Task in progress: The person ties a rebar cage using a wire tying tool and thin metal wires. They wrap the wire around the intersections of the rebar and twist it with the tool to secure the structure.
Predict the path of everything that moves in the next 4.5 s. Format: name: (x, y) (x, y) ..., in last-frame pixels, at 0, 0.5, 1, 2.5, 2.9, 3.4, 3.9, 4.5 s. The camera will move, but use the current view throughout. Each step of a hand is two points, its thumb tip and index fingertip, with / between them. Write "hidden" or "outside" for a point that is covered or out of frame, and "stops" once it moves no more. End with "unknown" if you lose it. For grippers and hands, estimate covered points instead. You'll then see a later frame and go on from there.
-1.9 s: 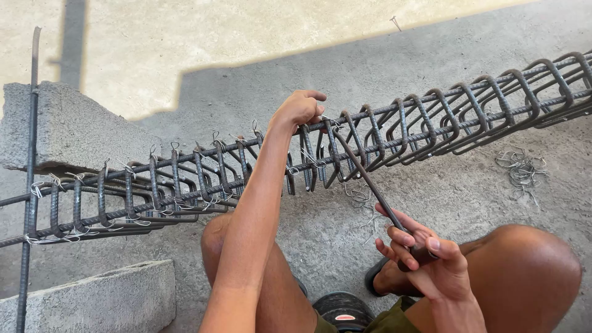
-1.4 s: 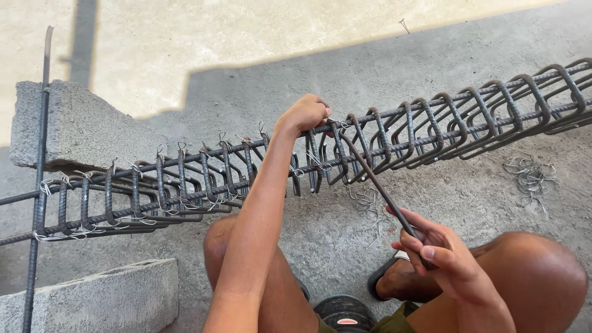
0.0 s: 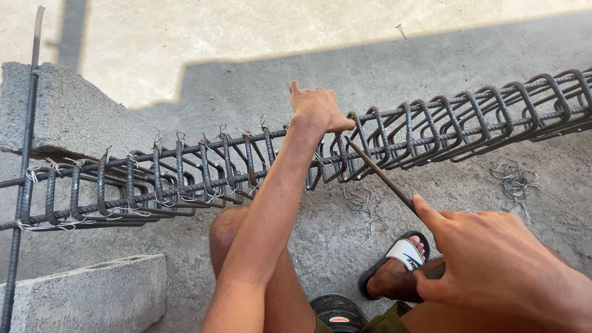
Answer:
T-handled metal wire tying hook: (398, 191) (415, 194) (411, 171) (408, 150) (400, 147) (392, 155) (391, 189) (383, 193)
left hand: (347, 120)/(323, 121) (331, 113)/(328, 117) (335, 121)/(324, 120) (323, 119)/(309, 125) (302, 116)/(306, 118) (310, 125)/(311, 120) (314, 119)/(310, 119) (317, 115)/(309, 120)
right hand: (429, 280)/(427, 202) (444, 280)/(442, 206) (419, 248)/(436, 185) (433, 218)/(419, 164) (416, 212)/(409, 158) (402, 222)/(398, 164) (424, 254)/(402, 196) (393, 267)/(400, 201)

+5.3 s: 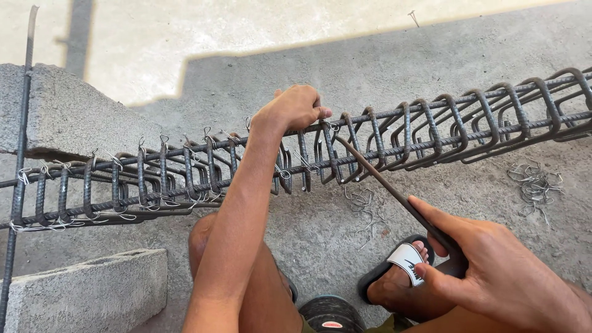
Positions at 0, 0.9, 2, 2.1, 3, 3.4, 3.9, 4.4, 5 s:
T-handled metal wire tying hook: (397, 195) (387, 183) (384, 190) stops
left hand: (328, 111)/(314, 121) (333, 107)/(314, 121) (335, 116)/(314, 120) (335, 116)/(315, 119) (327, 117)/(314, 119) (344, 115)/(311, 120) (336, 112)/(319, 123) (334, 118)/(317, 121) (335, 119)/(316, 123)
right hand: (429, 270)/(413, 206) (404, 272)/(412, 195) (395, 276)/(408, 204) stops

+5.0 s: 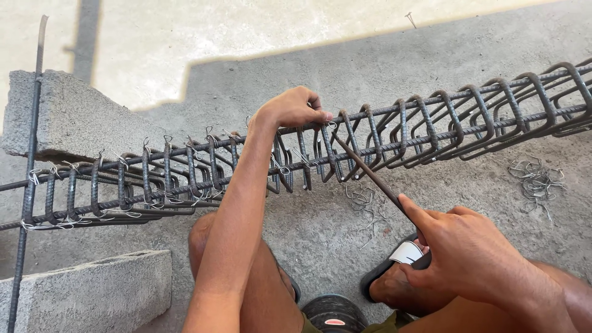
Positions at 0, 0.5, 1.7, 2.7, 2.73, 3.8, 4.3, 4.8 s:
T-handled metal wire tying hook: (382, 186) (405, 184) (391, 142) (337, 180) (335, 183) (347, 163) (372, 150) (367, 156)
thin looped tie wire: (330, 126) (330, 124) (319, 116) (322, 124) stops
left hand: (333, 118)/(315, 122) (331, 115)/(316, 120) (333, 106)/(313, 105) (350, 243)/(348, 234) (351, 241)/(348, 233) (360, 240)/(356, 233) (348, 234)/(350, 227) (352, 226)/(357, 211)
right hand: (395, 271)/(404, 199) (424, 260)/(423, 196) (385, 218)/(411, 161) (352, 219)/(336, 204) (351, 218)/(335, 203) (362, 198)/(343, 183) (392, 177)/(366, 162) (386, 183)/(364, 171)

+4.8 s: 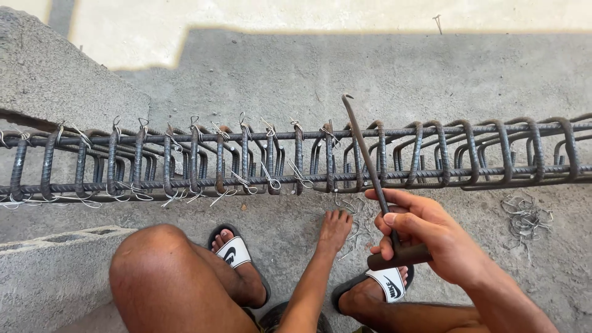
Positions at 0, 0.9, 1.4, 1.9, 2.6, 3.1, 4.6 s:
T-handled metal wire tying hook: (376, 181) (389, 159) (336, 202) (392, 153) (413, 155) (400, 143) (412, 146)
thin bent tie wire: hidden (350, 218) (354, 220) (359, 221) (349, 253) (362, 134) (395, 162)
left hand: (338, 231)/(345, 217) (340, 232)/(346, 231) (345, 237)/(347, 236) (356, 225)/(357, 219) (334, 231)/(340, 225) (354, 138)/(359, 131) (385, 154)/(380, 173)
right hand: (392, 218)/(368, 195) (392, 210)/(385, 183) (336, 263)/(335, 241) (388, 200)/(387, 192) (417, 188)/(420, 177) (400, 176)/(408, 153) (417, 177)/(390, 203)

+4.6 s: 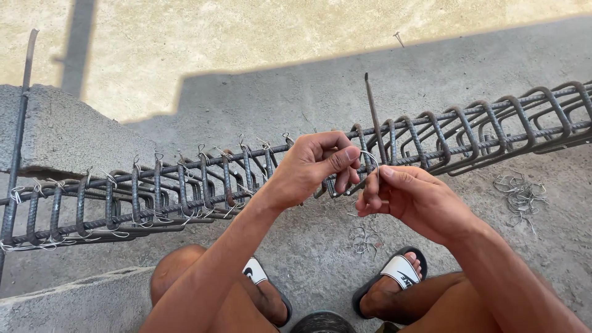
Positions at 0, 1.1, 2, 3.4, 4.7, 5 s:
thin bent tie wire: (368, 156) (358, 178) (360, 180) (359, 179) (365, 187) (366, 201)
left hand: (356, 150)/(357, 167) (351, 171)/(339, 185) (358, 167)/(345, 187) (354, 168)/(340, 194) (356, 180)/(327, 204) (360, 198)/(326, 212)
right hand: (390, 166)/(373, 192) (369, 178)/(383, 213) (364, 196)/(368, 194) (363, 182)/(367, 186) (380, 187)/(386, 195) (391, 203)/(379, 200)

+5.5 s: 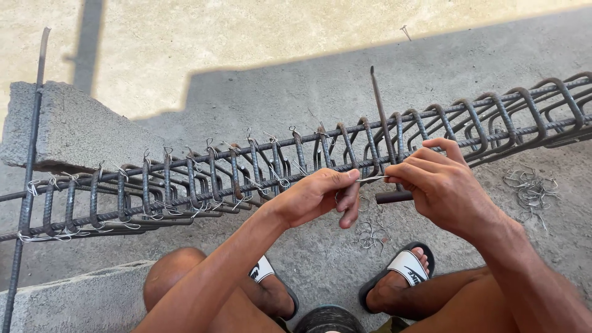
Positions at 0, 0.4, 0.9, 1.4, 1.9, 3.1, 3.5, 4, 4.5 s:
thin bent tie wire: (368, 179) (370, 190) (366, 182) (368, 192) (366, 182) (367, 185) (366, 194) (367, 189) (361, 190)
left hand: (355, 170)/(338, 207) (359, 186)/(326, 208) (347, 176)/(344, 217) (354, 191)/(322, 212) (344, 178)/(333, 218) (341, 179)/(333, 225) (346, 195)/(320, 219) (345, 186)/(334, 213) (352, 180)/(331, 202)
right hand: (405, 184)/(388, 177) (415, 185)/(391, 183) (413, 182)/(394, 177) (414, 188)/(394, 186) (417, 176)/(400, 176) (418, 181)/(400, 176) (417, 187)/(396, 187) (417, 191)/(402, 185) (372, 195)/(373, 185)

